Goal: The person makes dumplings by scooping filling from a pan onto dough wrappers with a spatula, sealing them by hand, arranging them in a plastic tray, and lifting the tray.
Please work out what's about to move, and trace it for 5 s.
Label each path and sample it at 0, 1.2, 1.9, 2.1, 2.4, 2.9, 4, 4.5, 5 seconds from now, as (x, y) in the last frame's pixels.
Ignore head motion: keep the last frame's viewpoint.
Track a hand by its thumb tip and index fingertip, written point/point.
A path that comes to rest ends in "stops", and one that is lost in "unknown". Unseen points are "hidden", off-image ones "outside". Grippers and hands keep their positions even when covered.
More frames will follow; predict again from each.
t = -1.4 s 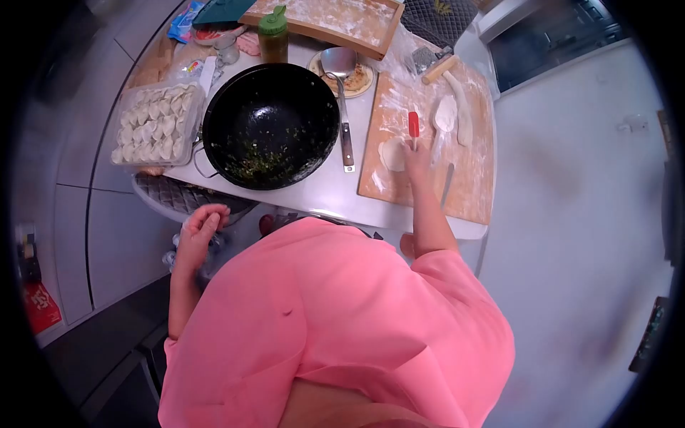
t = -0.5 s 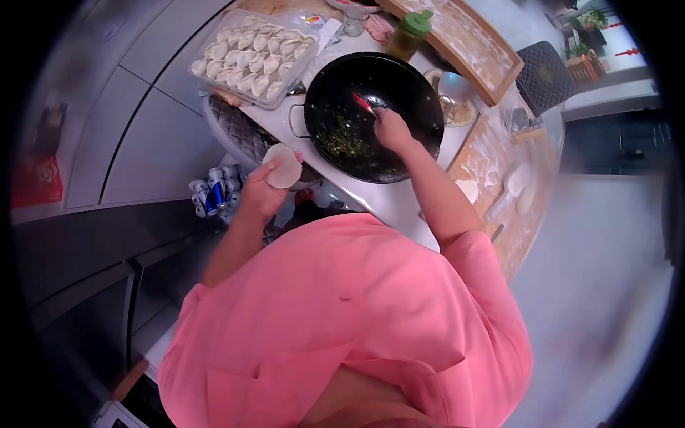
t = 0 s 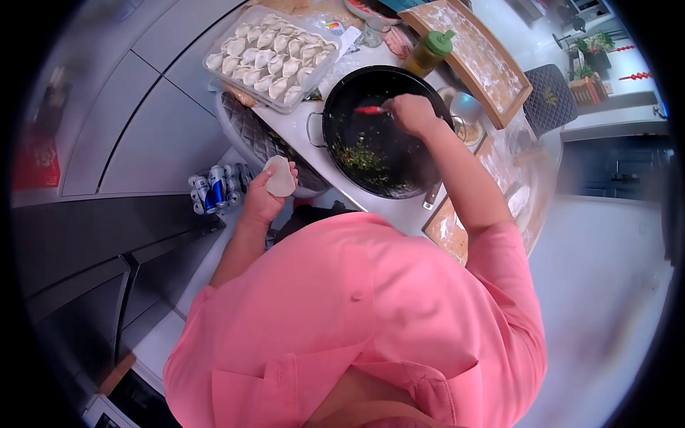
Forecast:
red silicone spatula with white handle: (375, 110) (359, 144) (368, 146) (366, 147) (363, 146) (384, 135) (403, 134) (426, 127) (422, 124)
round dough wrapper: (279, 177) (280, 175) (281, 173) (283, 167) (293, 159) (339, 138) (363, 115) (367, 119) (382, 145)
left hand: (270, 168)/(282, 159) (269, 165)/(284, 160) (269, 162)/(287, 156) (272, 157)/(289, 150) (283, 145)/(299, 138) (338, 128)/(347, 121) (358, 103)/(373, 100) (370, 121)/(379, 110) (399, 144)/(409, 141)
right hand: (398, 115)/(386, 111) (381, 134)/(374, 137) (388, 145)/(376, 143) (386, 149)/(373, 147) (384, 149)/(372, 148) (404, 140)/(392, 137) (428, 162)/(419, 137) (430, 162)/(437, 133) (405, 165)/(409, 159)

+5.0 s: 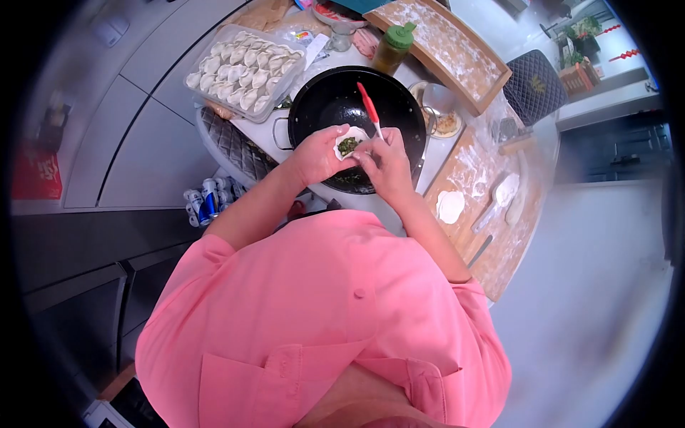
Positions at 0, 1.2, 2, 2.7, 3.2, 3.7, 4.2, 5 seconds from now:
red silicone spatula with white handle: (372, 113) (354, 121) (349, 111) (353, 108) (404, 119) (408, 116) (455, 139) (490, 194)
round dough wrapper: (349, 143) (354, 155) (356, 166) (345, 148) (225, 39) hidden hidden hidden
left hand: (347, 135)/(363, 132) (358, 141)/(370, 139) (357, 138)/(378, 129) (337, 141)/(345, 137) (227, 35)/(225, 37) (233, 31)/(233, 31) (225, 40)/(224, 35) (225, 118)/(223, 109)
right hand: (360, 156)/(363, 149) (365, 145)/(353, 151) (368, 141)/(351, 163) (347, 157)/(351, 153) (404, 141)/(385, 157) (408, 133)/(383, 150) (432, 156)/(426, 160) (469, 206)/(471, 204)

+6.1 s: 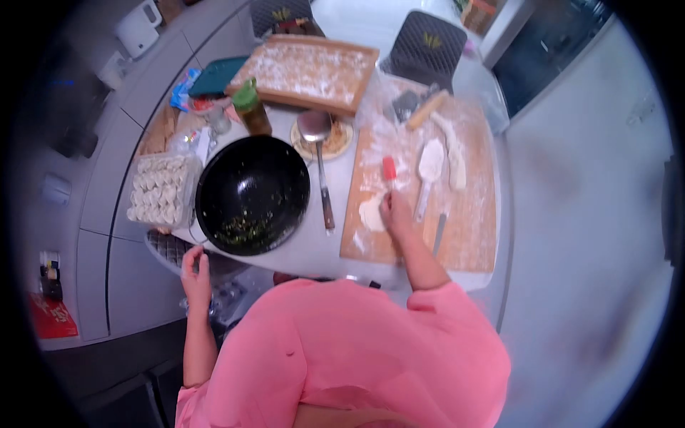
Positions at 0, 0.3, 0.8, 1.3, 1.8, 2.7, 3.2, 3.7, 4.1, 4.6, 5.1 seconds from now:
red silicone spatula with white handle: (390, 175) (386, 180) (390, 193) (354, 196) (281, 203) (262, 179) (268, 183) (259, 217) (250, 223) (238, 220) (225, 203)
round dough wrapper: (372, 213) (372, 213) (373, 214) (358, 233) (299, 242) (227, 243) (195, 266) (192, 269) (192, 268) (190, 254) (215, 224)
left hand: (203, 257)/(201, 248) (219, 256)/(217, 246) (254, 249)/(253, 239) (336, 256)/(335, 221) (309, 251)/(316, 248) (214, 240)/(227, 229) (180, 262)/(190, 253) (177, 265)/(187, 255) (176, 265)/(186, 255) (173, 251)/(181, 241) (200, 219)/(209, 211)
right hand: (387, 202)/(387, 199) (382, 209)/(379, 201) (385, 223)/(382, 218) (362, 236)/(353, 228) (305, 240)/(294, 235) (285, 195)/(278, 176) (275, 170)/(277, 168) (266, 202)/(264, 204) (259, 211)/(256, 216) (250, 213)/(246, 216) (239, 194)/(235, 197)

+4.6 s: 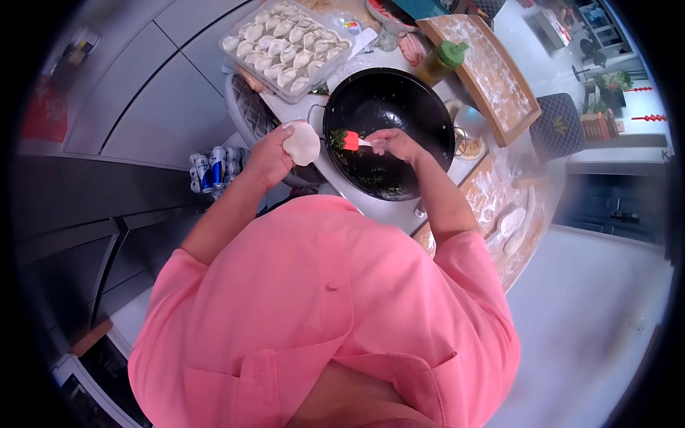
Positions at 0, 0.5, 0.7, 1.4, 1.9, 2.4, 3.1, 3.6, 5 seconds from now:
red silicone spatula with white handle: (355, 141) (375, 124) (383, 122) (388, 129) (397, 149) (397, 138) (415, 134) (396, 117) (385, 114)
round dough wrapper: (301, 142) (347, 134) (358, 128) (367, 124) (370, 123) (364, 133) (353, 138) (365, 156) (386, 148)
left hand: (290, 128)/(303, 124) (342, 119)/(352, 117) (354, 111)/(365, 111) (369, 118)/(378, 114) (364, 107)/(381, 110) (356, 112)/(373, 117) (350, 121)/(365, 122) (370, 142)/(384, 149) (384, 138)/(399, 140)
right hand: (374, 145)/(366, 144) (397, 131)/(390, 128) (409, 131)/(403, 126) (414, 161)/(409, 140) (419, 187)/(416, 163) (414, 175)/(414, 158) (402, 178)/(401, 157) (377, 163)/(380, 157) (402, 136)/(378, 151)

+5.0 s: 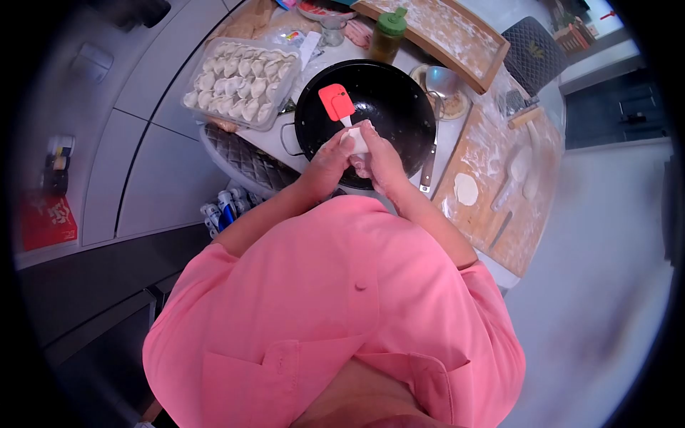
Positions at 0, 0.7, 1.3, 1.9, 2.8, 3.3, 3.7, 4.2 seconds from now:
red silicone spatula with white handle: (341, 110) (339, 107) (319, 92) (336, 94) (376, 93) (427, 105) (492, 170) (481, 176)
round dough wrapper: (355, 141) (355, 150) (345, 151) (302, 129) hidden hidden hidden hidden
left hand: (348, 134)/(366, 128) (349, 129)/(366, 124) (338, 128)/(363, 113) (295, 121)/(302, 119) (213, 46)/(211, 45) (210, 47)/(207, 45) (199, 74)/(194, 66) (236, 97)/(234, 86)
right hand: (365, 124)/(349, 147) (360, 127)/(344, 146) (350, 123)/(334, 135) (333, 143)/(342, 139) (368, 116)/(364, 135) (403, 130)/(401, 137) (462, 186)/(467, 185) (458, 192)/(463, 191)

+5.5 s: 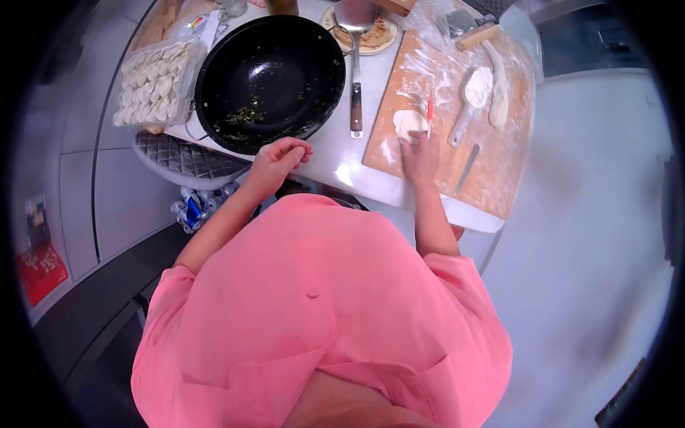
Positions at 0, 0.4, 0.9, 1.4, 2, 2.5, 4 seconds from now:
red silicone spatula with white handle: (430, 111) (432, 106) (459, 75) (364, 73) (308, 43) (263, 125) (266, 133)
round dough wrapper: (409, 124) (409, 124) (434, 113) (379, 125) (213, 178) (208, 173) (212, 167)
left hand: (301, 152)/(309, 152) (338, 161)/(344, 157) (397, 162)/(406, 140) (385, 114)/(391, 105) (214, 175)/(217, 164) (196, 171)/(204, 160) (198, 166)/(209, 154)
right hand: (405, 141)/(414, 136) (412, 136)/(417, 135) (447, 108)/(451, 108) (384, 117)/(380, 115) (330, 45)/(328, 44) (284, 124)/(285, 120) (283, 137)/(284, 137)

